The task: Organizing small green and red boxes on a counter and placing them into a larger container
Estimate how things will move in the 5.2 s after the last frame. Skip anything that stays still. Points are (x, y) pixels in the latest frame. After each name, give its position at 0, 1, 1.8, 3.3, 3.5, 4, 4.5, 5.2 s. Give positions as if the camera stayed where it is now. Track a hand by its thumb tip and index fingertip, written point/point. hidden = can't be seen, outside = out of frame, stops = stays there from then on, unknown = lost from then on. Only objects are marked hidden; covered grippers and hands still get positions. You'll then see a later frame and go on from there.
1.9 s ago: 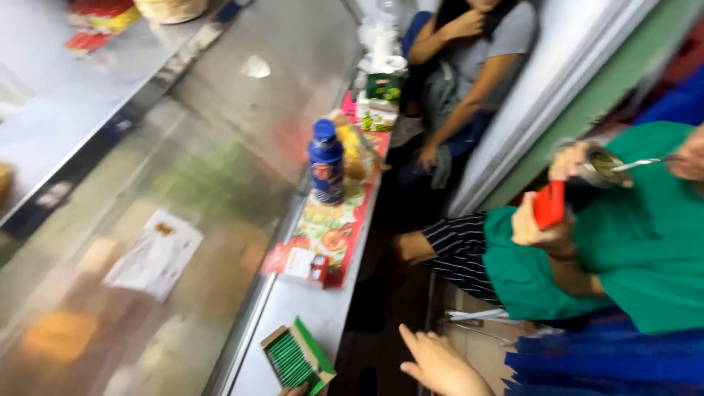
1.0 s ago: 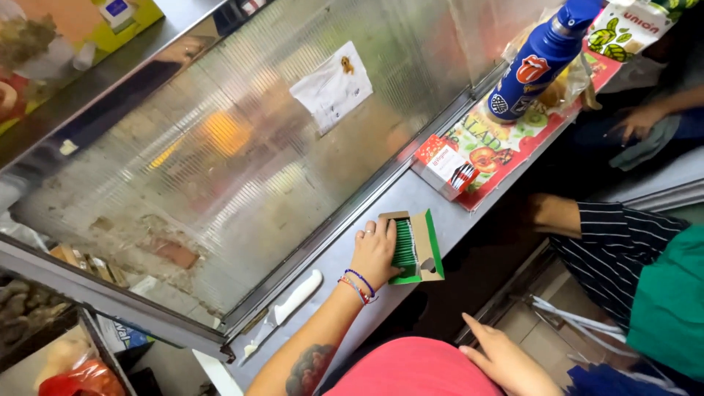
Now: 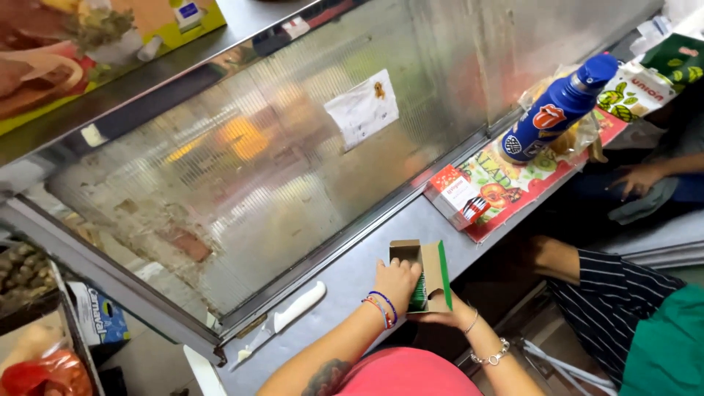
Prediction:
green cardboard tea box: (422, 277) (424, 255) (418, 259) (417, 259) (421, 258) stops
green tea sachet: hidden (415, 260) (357, 275) (332, 272) stops
green tea sachet: hidden hidden hidden hidden hidden (402, 255) (345, 289) (343, 291)
left hand: (404, 296)/(413, 275) (399, 263)/(397, 264) (341, 273)/(345, 262) (372, 263)/(370, 257) (401, 270)/(394, 264) (389, 258)/(392, 258) (345, 264)/(347, 251) (365, 255)/(365, 242)
right hand: (410, 319)/(405, 295) (416, 312)/(403, 276) (413, 313)/(402, 277) (412, 312)/(402, 277) (412, 311)/(402, 277) (412, 311)/(402, 276) (413, 309)/(403, 280) (421, 310)/(408, 282)

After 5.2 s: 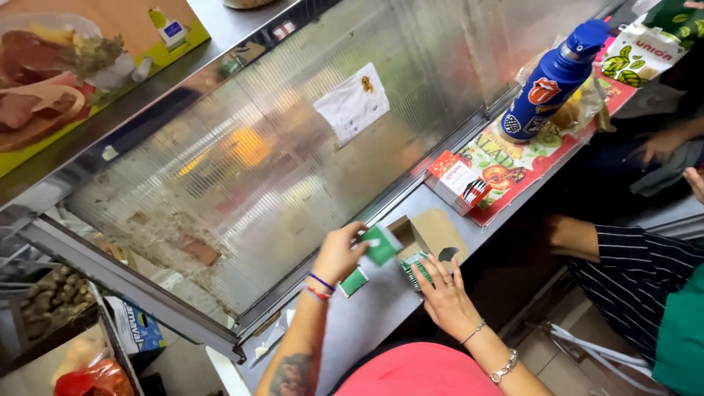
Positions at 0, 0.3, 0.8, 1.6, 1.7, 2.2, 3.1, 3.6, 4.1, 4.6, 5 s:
green tea sachet: (380, 244) (332, 259) (332, 259) (332, 259) (332, 259) (332, 259) hidden hidden hidden hidden hidden
green tea sachet: hidden hidden (417, 255) (340, 256) (340, 256) (340, 256) hidden hidden hidden hidden hidden
green tea sachet: hidden hidden hidden (412, 247) (405, 244) (413, 242) (341, 261) hidden hidden hidden hidden
green tea sachet: hidden hidden hidden hidden hidden hidden (423, 258) (349, 261) (343, 260) hidden hidden
green tea sachet: hidden hidden hidden hidden hidden hidden hidden hidden (419, 252) (345, 252) (342, 251)
left hand: (368, 244)/(367, 232) (397, 255)/(398, 245) (409, 261)/(416, 250) (398, 245)/(402, 243) (391, 242)/(396, 237) (402, 247)/(405, 243) (411, 256)/(412, 257) (344, 252)/(338, 241) (405, 254)/(406, 256) (341, 246)/(334, 233) (413, 244)/(415, 242)

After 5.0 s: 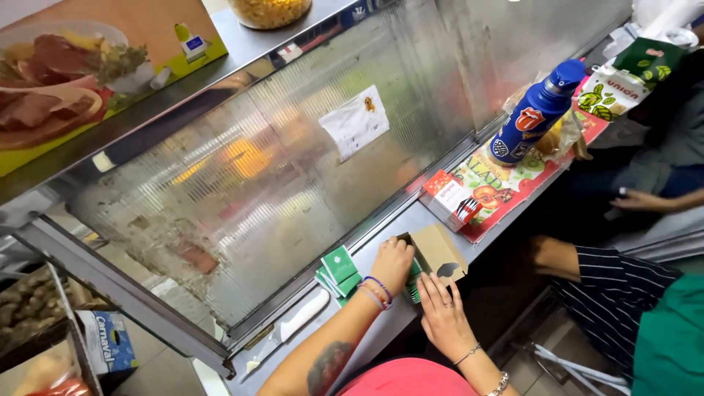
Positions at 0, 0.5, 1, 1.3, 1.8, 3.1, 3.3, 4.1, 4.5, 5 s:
green tea sachet: (414, 267) (382, 271) (349, 275) (340, 269) (340, 269) hidden hidden hidden hidden hidden
green tea sachet: hidden hidden hidden hidden hidden (371, 257) (338, 261) hidden hidden hidden
left hand: (407, 259)/(409, 257) (412, 262)/(408, 253) (350, 261)/(339, 248) (413, 284)/(408, 278) (407, 285)/(409, 279) (359, 252)/(363, 241) (377, 269)/(381, 258) (345, 262)/(354, 248) (410, 284)/(404, 283) (350, 257)/(339, 255)

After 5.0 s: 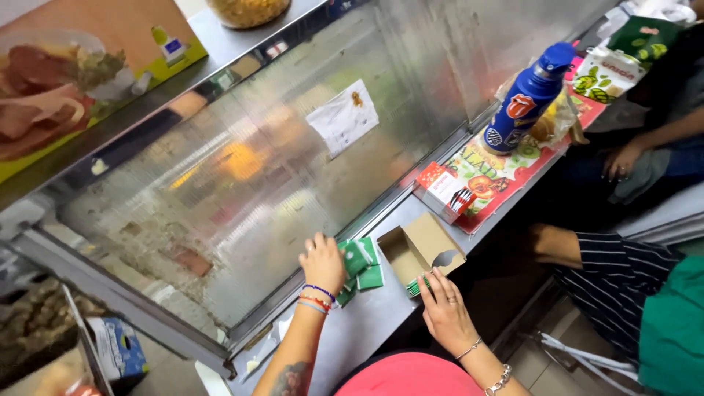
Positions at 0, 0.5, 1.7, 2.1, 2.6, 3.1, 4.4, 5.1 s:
green tea sachet: hidden hidden (371, 251) (344, 256) (344, 256) hidden hidden hidden
green tea sachet: hidden hidden hidden hidden (410, 268) (328, 264) hidden hidden
green tea sachet: hidden hidden hidden hidden hidden hidden (412, 268) (344, 252)
left hand: (346, 253)/(335, 251) (407, 272)/(405, 274) (356, 254)/(357, 250) (392, 273)/(394, 272) (402, 267)/(396, 268) (377, 274)/(368, 270) (398, 266)/(394, 266) (412, 288)/(404, 283)

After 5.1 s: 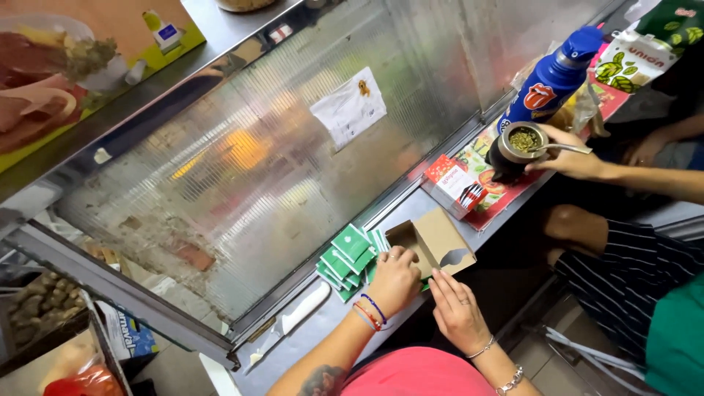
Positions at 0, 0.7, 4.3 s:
green cardboard tea box: (429, 245) (430, 248) (424, 215)
left hand: (420, 283)/(412, 277) (395, 269)/(396, 267) (434, 259)/(438, 243)
right hand: (440, 301)/(429, 279) (442, 301)/(433, 282) (513, 222)/(509, 218)

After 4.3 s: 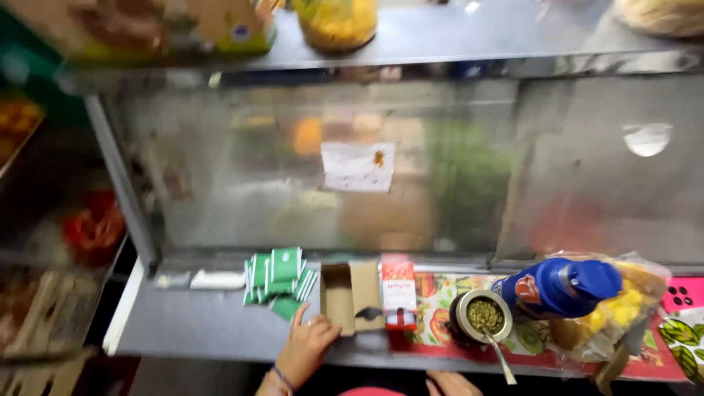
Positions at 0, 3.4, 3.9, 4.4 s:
left hand: (325, 338)/(340, 329) (293, 279)/(297, 269) unknown

